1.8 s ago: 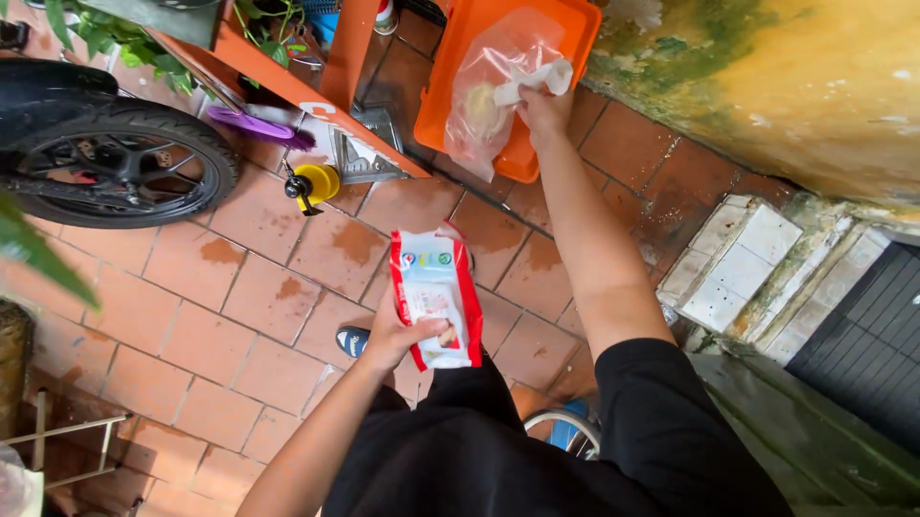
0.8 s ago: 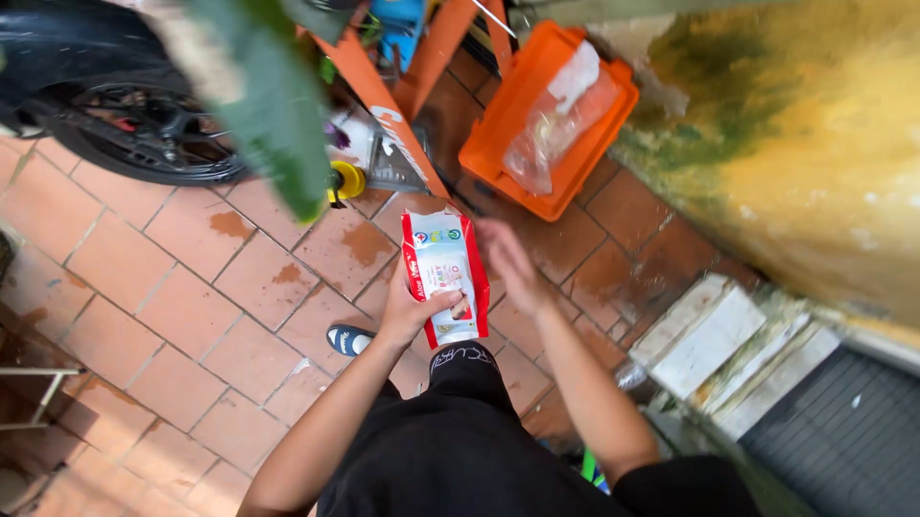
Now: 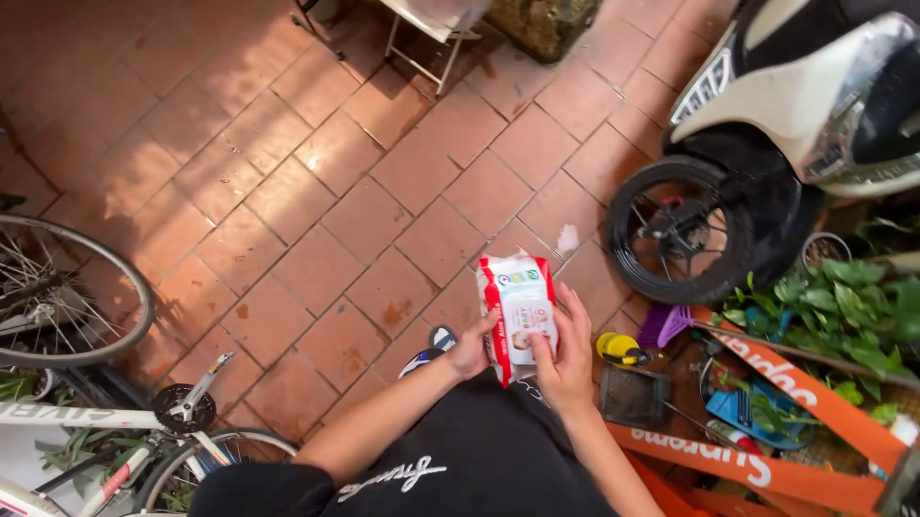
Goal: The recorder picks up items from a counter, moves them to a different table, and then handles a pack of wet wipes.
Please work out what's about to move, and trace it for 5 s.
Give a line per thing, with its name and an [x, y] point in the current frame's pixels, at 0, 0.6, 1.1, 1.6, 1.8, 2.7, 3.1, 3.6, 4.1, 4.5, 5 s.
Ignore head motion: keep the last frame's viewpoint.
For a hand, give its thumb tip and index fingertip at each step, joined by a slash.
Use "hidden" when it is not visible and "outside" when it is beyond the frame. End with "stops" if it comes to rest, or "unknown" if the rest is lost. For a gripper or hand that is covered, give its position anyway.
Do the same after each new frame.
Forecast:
red and white wet wipes pack: [520, 316] [429, 112] [364, 7] outside outside outside outside outside outside outside outside
left hand: [493, 307]/[526, 303] [405, 131]/[443, 130] [361, 40]/[390, 50] outside outside outside outside outside outside outside outside
right hand: [538, 334]/[548, 304] [439, 102]/[434, 68] outside outside outside outside outside outside outside outside outside

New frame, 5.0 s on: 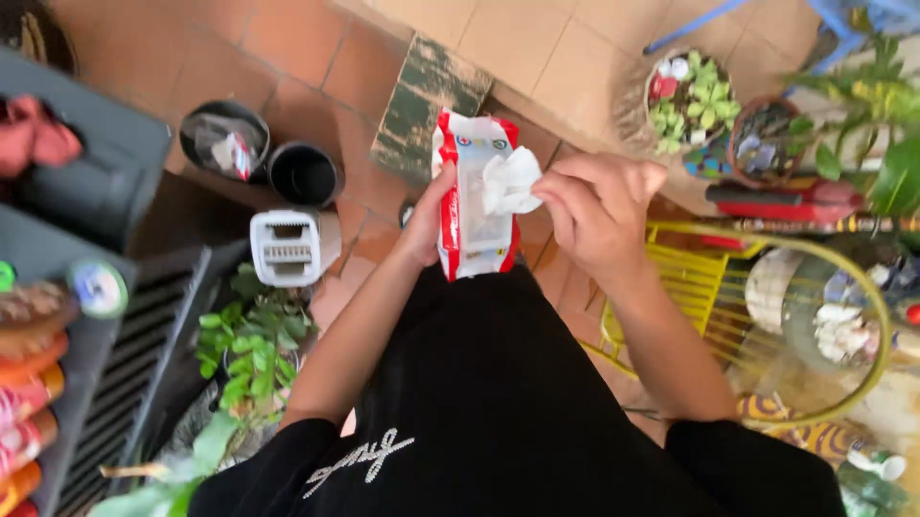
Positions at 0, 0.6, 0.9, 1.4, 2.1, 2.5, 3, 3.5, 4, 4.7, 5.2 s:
red and white wet wipes pack: [476, 197] outside outside outside outside outside outside outside outside outside outside
white wet wipe: [510, 182] outside outside outside [465, 65] outside outside outside outside outside outside
left hand: [446, 163]/[491, 165] outside outside outside outside outside outside outside outside outside outside
right hand: [540, 190]/[545, 190] outside outside outside [467, 64]/[473, 59] outside outside outside outside outside outside

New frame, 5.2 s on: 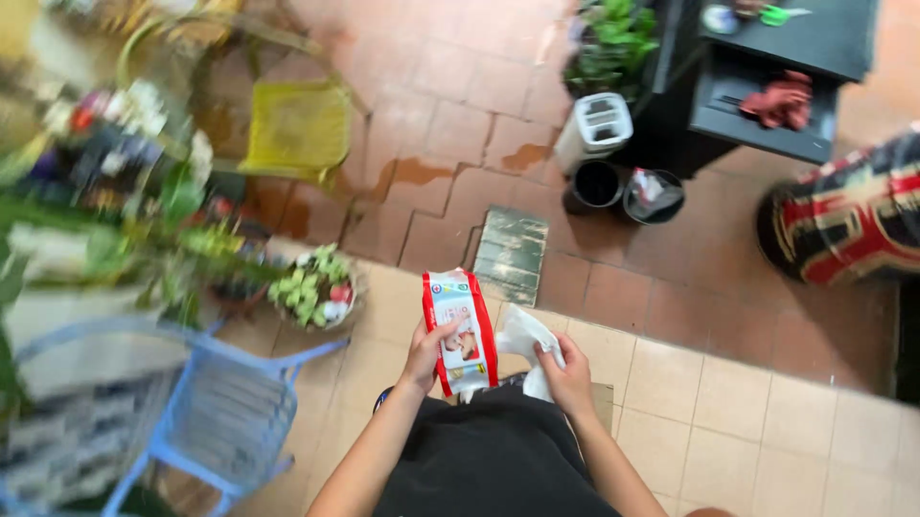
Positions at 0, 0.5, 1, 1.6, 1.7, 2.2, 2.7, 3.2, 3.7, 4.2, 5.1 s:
red and white wet wipes pack: [459, 332] [527, 206] [661, 115] [810, 55] [829, 36] [828, 17] [828, 17] hidden hidden hidden hidden
white wet wipe: [529, 343] [594, 264] [651, 202] [704, 149] [712, 142] [779, 128] [736, 216] [681, 452] outside outside outside
left hand: [451, 323]/[454, 305] [513, 185]/[536, 204] [651, 111]/[657, 115] [797, 61]/[787, 69] [816, 47]/[808, 50] [795, 93]/[811, 95] [726, 206]/[724, 213] [709, 449]/[694, 447] outside outside outside
right hand: [536, 346]/[536, 336] [600, 265]/[602, 263] [658, 205]/[659, 206] [714, 153]/[713, 158] [720, 147]/[723, 153] [791, 130]/[789, 136] [752, 221]/[758, 252] [661, 456]/[658, 464] outside outside outside

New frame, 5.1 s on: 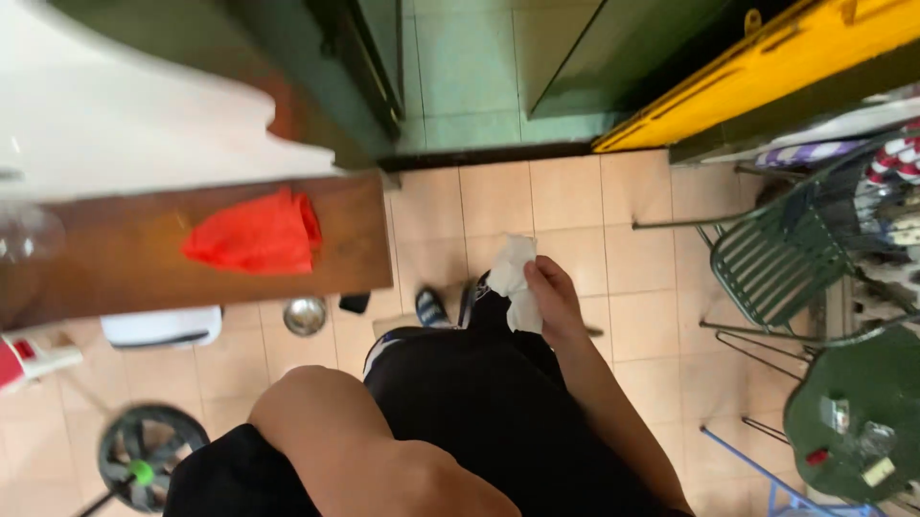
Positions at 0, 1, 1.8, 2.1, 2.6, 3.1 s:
white wet wipe: [516, 281] outside outside outside outside outside
left hand: [490, 368]/[495, 367] outside outside outside outside outside
right hand: [531, 267]/[519, 268] outside outside outside outside outside

